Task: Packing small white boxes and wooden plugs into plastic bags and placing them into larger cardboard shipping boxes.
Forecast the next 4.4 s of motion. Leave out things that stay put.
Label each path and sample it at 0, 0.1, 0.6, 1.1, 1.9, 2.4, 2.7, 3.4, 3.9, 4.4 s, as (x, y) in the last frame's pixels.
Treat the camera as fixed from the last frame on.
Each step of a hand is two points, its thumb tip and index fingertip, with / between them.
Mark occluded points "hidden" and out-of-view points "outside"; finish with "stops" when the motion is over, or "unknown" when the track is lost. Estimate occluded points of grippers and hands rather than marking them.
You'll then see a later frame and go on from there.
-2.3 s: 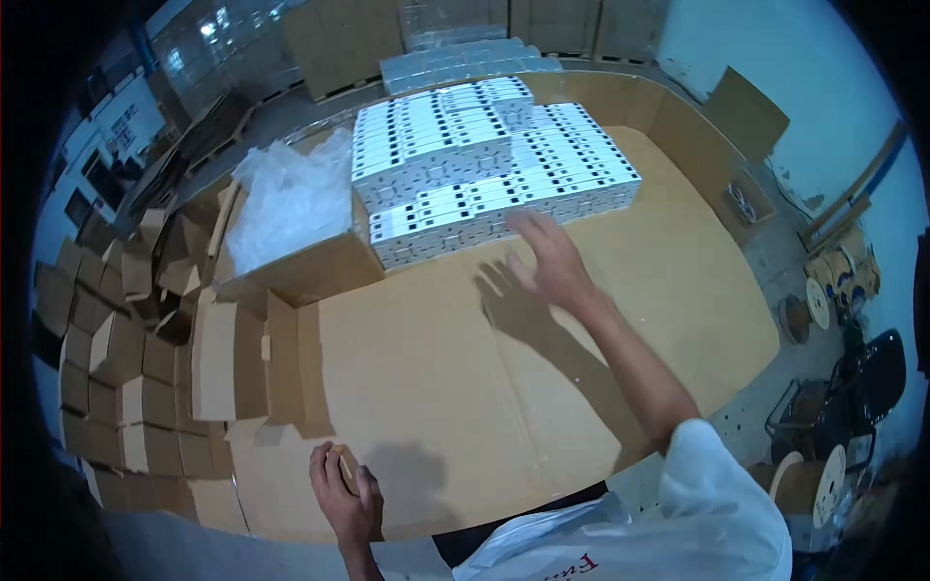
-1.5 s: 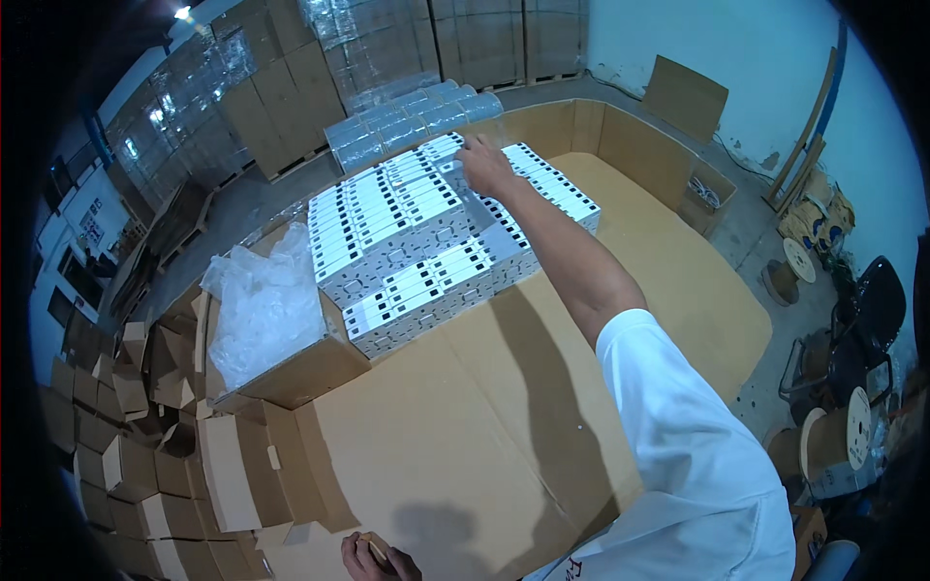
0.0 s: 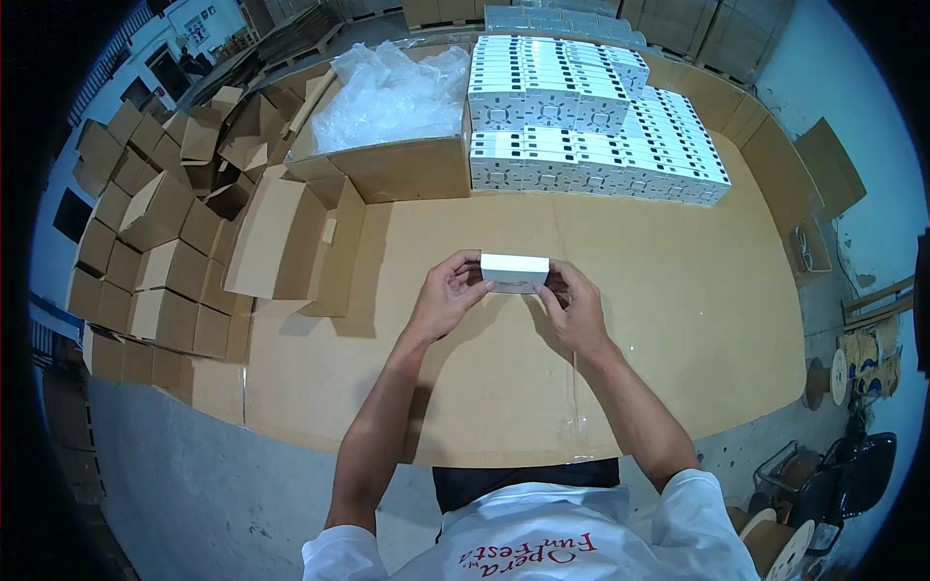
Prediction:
small white box with red logo: (514, 272) (517, 272) (509, 260) (511, 248) (527, 286) stops
clear plastic bag: hidden hidden hidden hidden (475, 273) (532, 342) (532, 344) (528, 353) (526, 380) (513, 386)
left hand: (491, 286)/(490, 261) (493, 287)/(491, 260) (433, 170)/(430, 153) (431, 79)/(428, 74) (441, 264)/(442, 250) (507, 326)/(509, 308) (517, 361)/(519, 319) (513, 386)/(520, 333) (510, 366)/(513, 336) (497, 357)/(497, 342)
right hand: (540, 289)/(544, 267) (542, 288)/(545, 268) (529, 285)/(539, 247) (534, 282)/(544, 240) (561, 345)/(580, 299) (556, 346)/(560, 309) (556, 345)/(561, 323) (557, 333)/(558, 329) (546, 356)/(546, 347) (533, 366)/(537, 358)

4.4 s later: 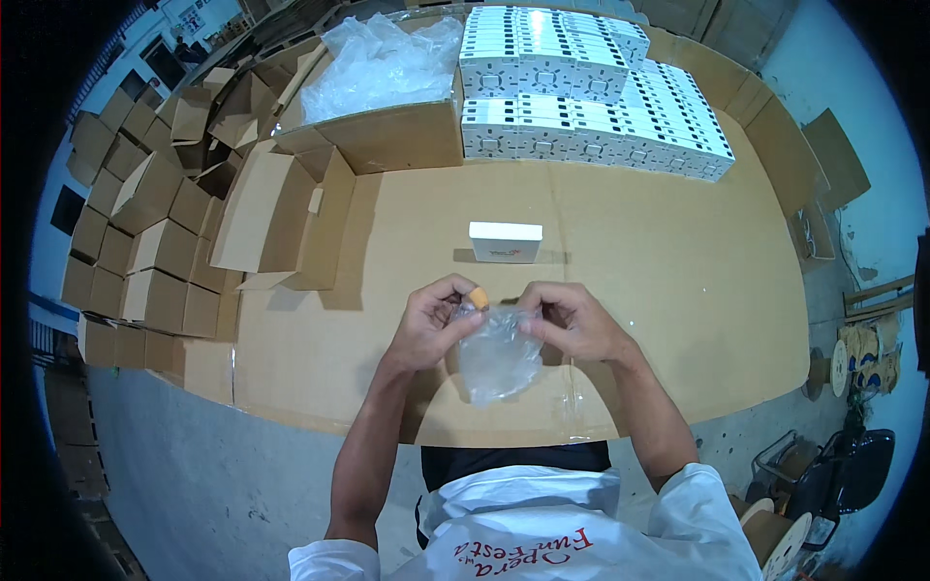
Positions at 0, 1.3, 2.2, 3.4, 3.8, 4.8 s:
small white box with red logo: (506, 243) (502, 238) (502, 203) (476, 215) (484, 222) (488, 240)
clear plastic bag: (498, 353) (491, 288) (479, 266) (477, 241) (485, 241) (487, 237)
left hand: (481, 320)/(480, 304) (490, 317)/(491, 289) (474, 278)/(474, 258) (462, 240)/(470, 231) (459, 226)/(467, 219) (443, 224)/(448, 209)
right hand: (520, 331)/(525, 323) (537, 246)/(528, 215) (537, 202)/(549, 187) (501, 231)/(502, 209) (501, 227)/(497, 211) (523, 209)/(506, 197)

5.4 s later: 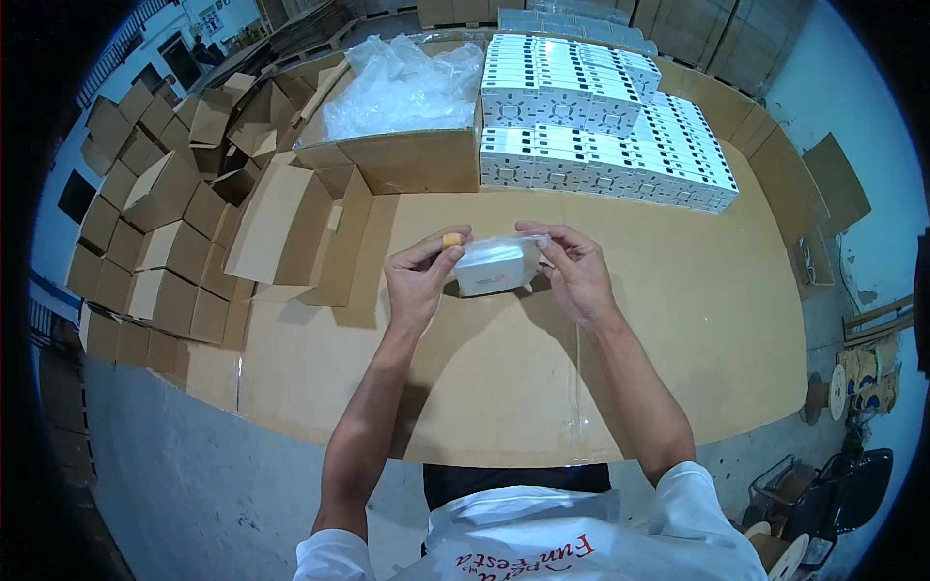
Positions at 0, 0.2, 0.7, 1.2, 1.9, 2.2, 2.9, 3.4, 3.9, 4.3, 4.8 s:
small white box with red logo: (491, 269) (494, 269) (497, 266) (494, 267) (492, 275) (497, 270) (502, 273) (365, 164) (320, 183) stops
clear plastic bag: (496, 263) (497, 262) (497, 261) (494, 266) (495, 270) (497, 267) (502, 273) (366, 163) (321, 183) stops
left hand: (463, 249)/(460, 228) (477, 261)/(469, 227) (470, 252)/(479, 241) (463, 265)/(471, 262) (449, 249)/(454, 249) (451, 254)/(444, 244) (481, 284)/(472, 256) (436, 299)/(431, 276) (409, 314)/(411, 289) (411, 313)/(414, 289) (410, 300)/(414, 283)
right hand: (538, 241)/(524, 226) (539, 243)/(529, 221) (524, 255)/(511, 245) (523, 269)/(515, 266) (510, 286)/(512, 264) (509, 273)/(511, 243) (518, 279)/(513, 260) (335, 183)/(340, 169) (276, 203)/(266, 188) stops

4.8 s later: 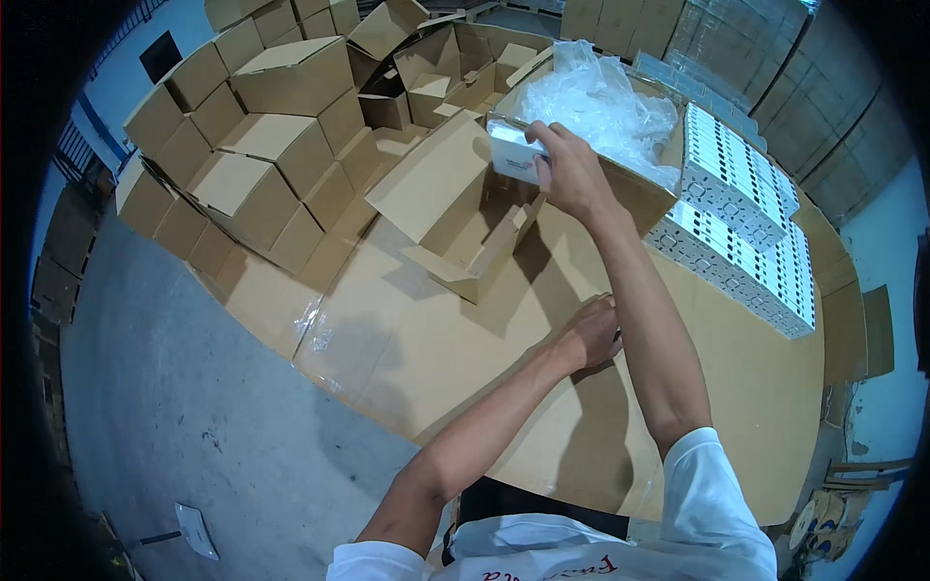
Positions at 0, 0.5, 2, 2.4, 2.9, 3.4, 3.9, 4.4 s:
small white box with red logo: (516, 153) (505, 172) (516, 151) stops
clear plastic bag: (516, 150) (503, 168) (516, 148) stops
small white box with red logo: hidden hidden (830, 206) (846, 224) (758, 310) (739, 310) (733, 310) (742, 317)
left hand: (625, 331)/(636, 316) (627, 343)/(632, 321) (730, 312)/(734, 304) (715, 314)/(717, 305) (699, 290)/(701, 302) (706, 313)/(702, 289) (694, 309)/(696, 282) (712, 137)/(700, 118)
right hand: (538, 157)/(532, 137) (521, 171)/(524, 160) (827, 216)/(826, 204) (839, 234)/(846, 223) (737, 333)/(744, 313) (730, 325)/(738, 310) (724, 329)/(728, 312) (729, 335)/(733, 319)

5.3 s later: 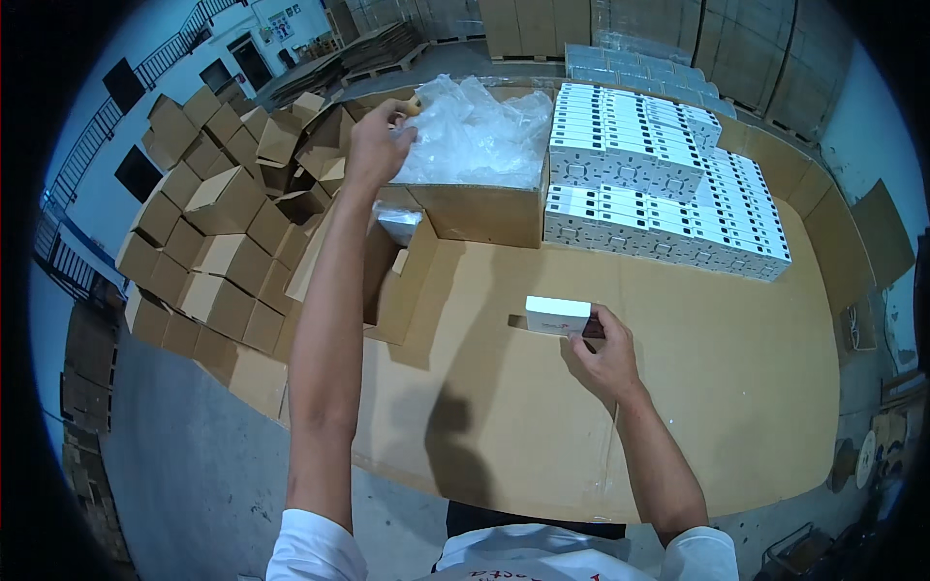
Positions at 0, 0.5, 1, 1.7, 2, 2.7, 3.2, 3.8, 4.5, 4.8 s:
small white box with red logo: (557, 315) (571, 316) (562, 314) (562, 314) (562, 314) (562, 314) (562, 314) (562, 314) (582, 286) (583, 296)
clear plastic bag: (421, 141) (508, 287) (554, 354) (559, 365) (554, 388) (559, 394) (562, 392) (543, 382) (546, 372) (547, 371)
left hand: (414, 137)/(409, 117) (476, 282)/(468, 247) (531, 354)/(532, 333) (534, 369)/(535, 321) (498, 385)/(507, 337) (536, 361)/(540, 354) (533, 360)/(537, 348) (538, 401)/(551, 374) (534, 392)/(544, 378) (533, 394)/(543, 372)
right hand: (574, 337)/(581, 312) (575, 343)/(590, 307) (607, 355)/(616, 329) (596, 348)/(601, 344) (585, 360)/(585, 354) (579, 371)/(582, 366) (588, 371)/(590, 368) (584, 359)/(579, 351) (600, 307)/(611, 291) (610, 313)/(621, 300)

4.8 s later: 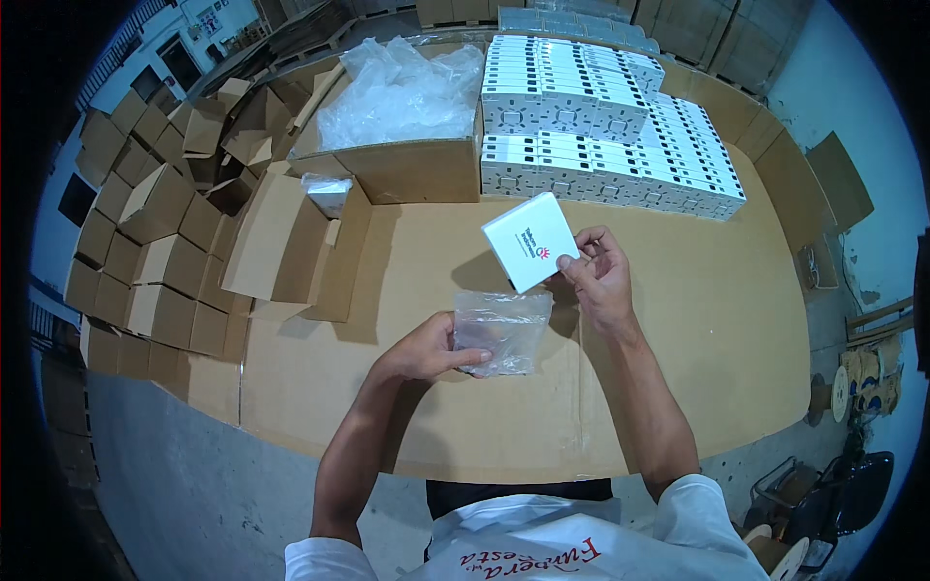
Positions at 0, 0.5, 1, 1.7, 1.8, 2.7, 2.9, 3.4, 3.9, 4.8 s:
small white box with red logo: (530, 241) (533, 268) (519, 293) (495, 281) (494, 283) (492, 300) (487, 300) (492, 307) (496, 322) (499, 294)
clear plastic bag: (500, 333) (500, 335) (501, 336) (490, 312) (490, 311) (492, 295) (487, 291) (491, 303) (496, 327) (499, 290)
left hand: (488, 360)/(495, 334) (485, 359)/(493, 332) (487, 358)/(496, 321) (466, 289)/(477, 277) (462, 287)/(475, 277) (450, 287)/(470, 272) (442, 281)/(461, 266) (467, 300)/(475, 282) (469, 347)/(483, 331) (457, 279)/(468, 276)
right hand: (564, 257)/(574, 243) (566, 276)/(577, 254) (552, 291)/(558, 269) (507, 305)/(508, 303) (507, 302)/(508, 300) (529, 275)/(518, 273) (523, 281)/(519, 251) (512, 291)/(499, 282) (527, 337)/(516, 335) (518, 300)/(513, 277)

